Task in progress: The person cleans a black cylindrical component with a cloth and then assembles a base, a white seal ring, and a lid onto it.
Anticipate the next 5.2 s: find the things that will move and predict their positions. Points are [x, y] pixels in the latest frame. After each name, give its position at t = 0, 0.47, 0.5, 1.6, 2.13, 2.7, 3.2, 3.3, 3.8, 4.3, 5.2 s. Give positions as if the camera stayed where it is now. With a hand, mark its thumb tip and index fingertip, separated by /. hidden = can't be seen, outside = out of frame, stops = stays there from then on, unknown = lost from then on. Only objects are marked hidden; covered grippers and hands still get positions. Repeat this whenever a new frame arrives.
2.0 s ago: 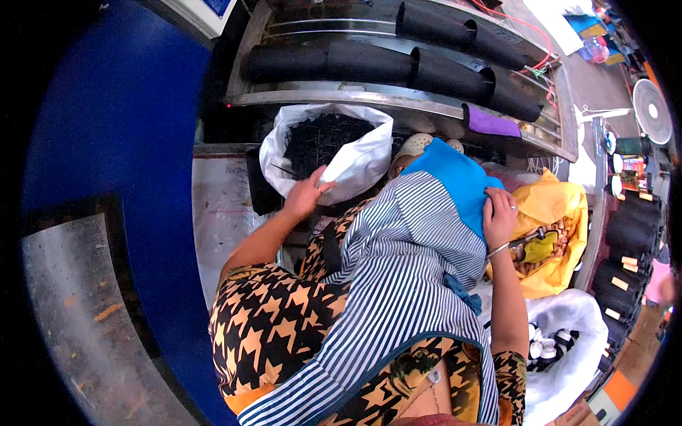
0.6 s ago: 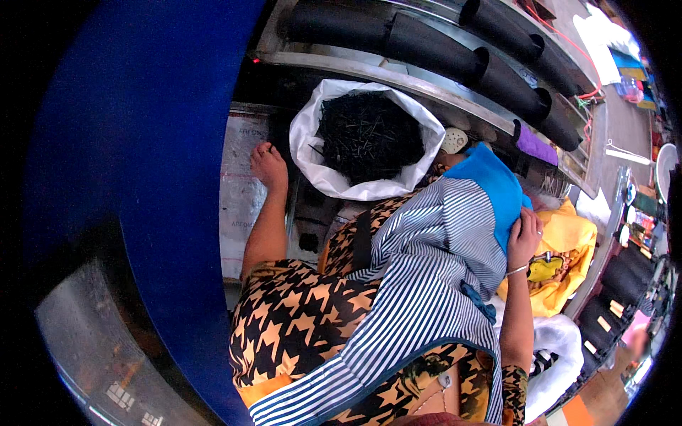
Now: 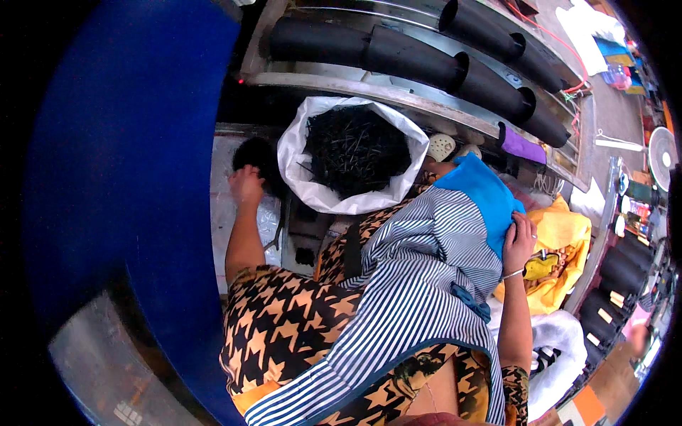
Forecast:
black cylindrical jug body: [258, 162] [248, 143] [257, 134] [358, 169] outside outside outside stops
black cylindrical jug body: [546, 121] [546, 121] [546, 121] [546, 121] [546, 121] [546, 121] [546, 121] [546, 121] [516, 106] [618, 154] [581, 172]
left hand: [263, 180]/[252, 173] [203, 165]/[210, 158] [208, 156]/[219, 147] [335, 128]/[345, 137] outside outside [514, 90]/[531, 79] [519, 189]/[544, 181] [483, 232]/[501, 235] [488, 234]/[502, 236] [603, 170]/[606, 147]
right hand: [515, 224]/[516, 215] [441, 203]/[437, 188] [429, 207]/[426, 189] [388, 230]/[393, 192] [450, 206]/[455, 205] [453, 230]/[460, 232] [474, 207]/[476, 201] [516, 163]/[514, 160] [549, 121]/[550, 122] [627, 156]/[629, 156] [570, 209]/[577, 198]

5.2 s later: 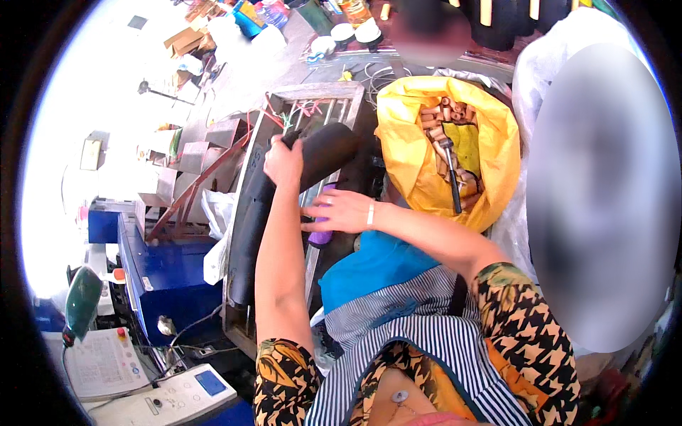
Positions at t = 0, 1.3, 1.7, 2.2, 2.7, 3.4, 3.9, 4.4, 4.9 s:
black cylindrical jug body: [323, 152] [312, 133] [344, 152] [336, 168] [317, 198] [360, 271] [363, 277] [373, 285] [379, 279]
yellow and gray cloth: [464, 144] [303, 183] [293, 215] [401, 178] [381, 162] hidden hidden hidden [470, 153]
left hand: [302, 139]/[282, 141] [315, 227]/[299, 227] [321, 250]/[319, 242] [277, 196]/[291, 184] [276, 248]/[262, 243] [310, 282]/[304, 275] [283, 298]/[305, 298] [301, 292]/[327, 293] [313, 303]/[338, 302]
right hand: [328, 214]/[315, 212] [319, 183]/[303, 162] [294, 208]/[274, 190] [365, 159]/[348, 151] [368, 150]/[361, 137] [464, 153]/[457, 145] [435, 138]/[429, 132] [361, 285]/[354, 271] [358, 309]/[350, 302]

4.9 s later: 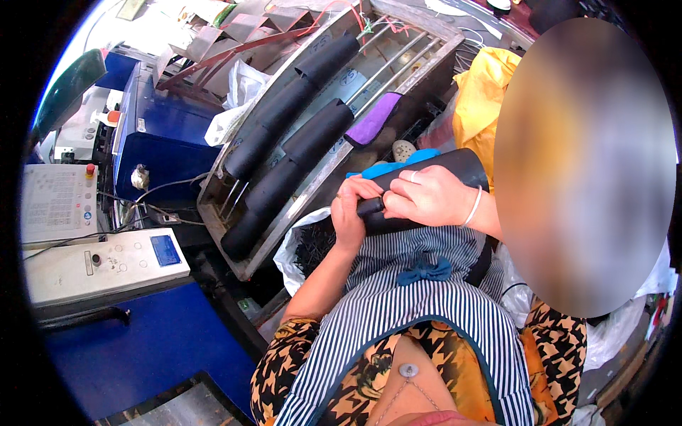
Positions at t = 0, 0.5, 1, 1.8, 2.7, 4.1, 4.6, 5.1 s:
black cylindrical jug body: [426, 194] [425, 197] [421, 191] [425, 187] [368, 156] [397, 209] [446, 167] [469, 179]
wooden handle sleeve: [402, 188] [396, 197] [379, 178] [379, 170] [318, 142] [378, 145] [387, 114] [432, 132]
round black base: hidden hidden hidden [550, 217] [451, 145] [494, 213] [496, 151] [514, 156]
left hand: [347, 187]/[371, 198] [379, 214]/[365, 184] [367, 194]/[358, 178] [361, 182]/[354, 172] [304, 159]/[306, 160] [348, 137]/[348, 164] [374, 134]/[368, 134] [416, 152]/[418, 151]
right hand: [394, 214]/[394, 201] [408, 182]/[421, 161] [541, 267]/[554, 263] [559, 218]/[558, 209] [464, 165]/[457, 151] [489, 281]/[483, 228] [513, 172]/[499, 143] [558, 187]/[566, 186]

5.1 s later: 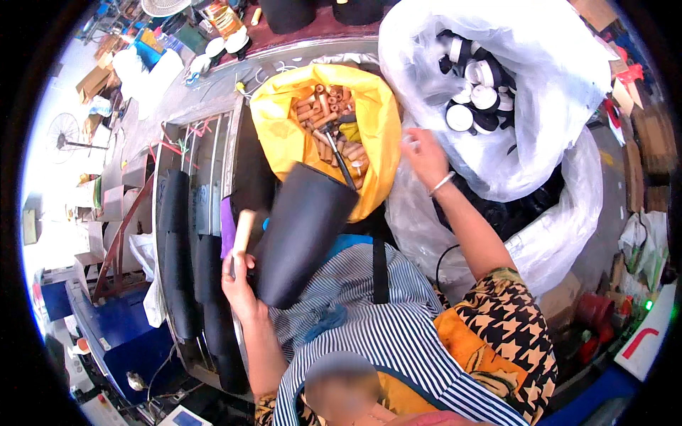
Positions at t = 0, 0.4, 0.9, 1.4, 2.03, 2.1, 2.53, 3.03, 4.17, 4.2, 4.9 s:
black cylindrical jug body: [303, 234] [286, 216] [293, 205] [273, 211] [272, 211] [272, 211] [267, 214] [227, 214] outside outside outside
wooden handle sleeve: [243, 232] [278, 262] [284, 249] [270, 260] [270, 260] [270, 260] [266, 261] [269, 271] [374, 20] [374, 20] hidden
round black base: [325, 176] hidden hidden hidden hidden hidden hidden [157, 240] hidden hidden hidden
black lid with white seal ring: hidden [485, 70] [346, 168] [318, 211] [314, 213] [315, 212] [318, 196] [314, 197] outside outside outside
left hand: [244, 260]/[247, 254] [287, 268]/[289, 260] [291, 242]/[301, 239] [279, 255]/[290, 251] [283, 258]/[290, 253] [283, 259]/[290, 254] [279, 254]/[285, 250] [301, 255]/[276, 251] [310, 226]/[308, 229] stops
right hand: [402, 145]/[410, 134] [479, 84]/[502, 72] [356, 189]/[361, 166] [347, 222]/[315, 202] [348, 214]/[308, 214] [347, 218]/[309, 214] [317, 265]/[291, 198] [321, 195]/[305, 206] outside outside outside

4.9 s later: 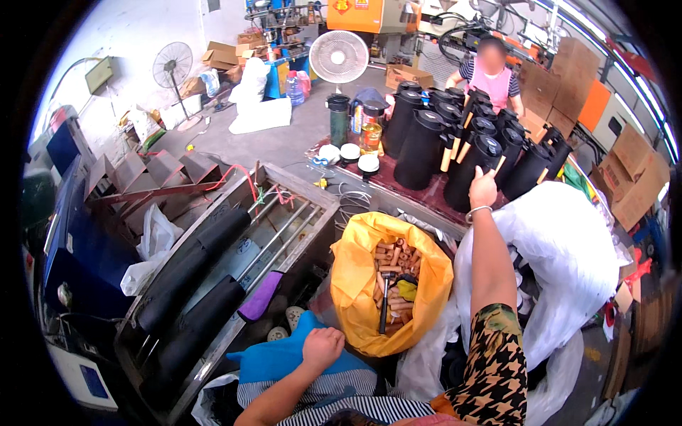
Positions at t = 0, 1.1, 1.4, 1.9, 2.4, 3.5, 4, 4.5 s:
left hand: [340, 339]/[337, 340] [349, 339]/[345, 338] [360, 335]/[359, 330] [362, 337]/[362, 331] [362, 339]/[362, 332] stops
right hand: [477, 168]/[488, 174] [267, 331]/[272, 329] [274, 326]/[279, 326] [274, 327]/[280, 328] [272, 330]/[277, 328] [266, 331]/[271, 329] stops

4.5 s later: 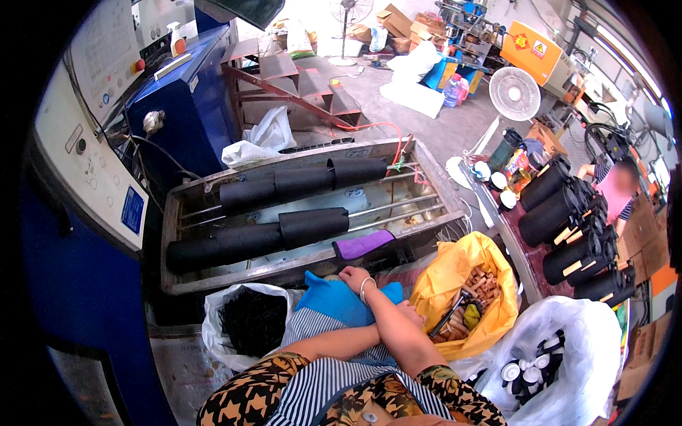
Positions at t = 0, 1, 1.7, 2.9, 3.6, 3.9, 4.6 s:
black cylindrical jug body: hidden hidden hidden [214, 362] [225, 366] [214, 330] [259, 315]
left hand: [417, 329]/[418, 322] [417, 328]/[418, 322] [417, 330]/[419, 322] [203, 350]/[200, 353] [206, 378]/[209, 380] [186, 351]/[191, 344] [235, 318]/[245, 313]
right hand: [338, 273]/[341, 274] [338, 274]/[341, 274] [338, 274]/[340, 274] [310, 281]/[313, 279] [317, 283]/[318, 281] [261, 322]/[248, 301] [267, 333]/[260, 313]

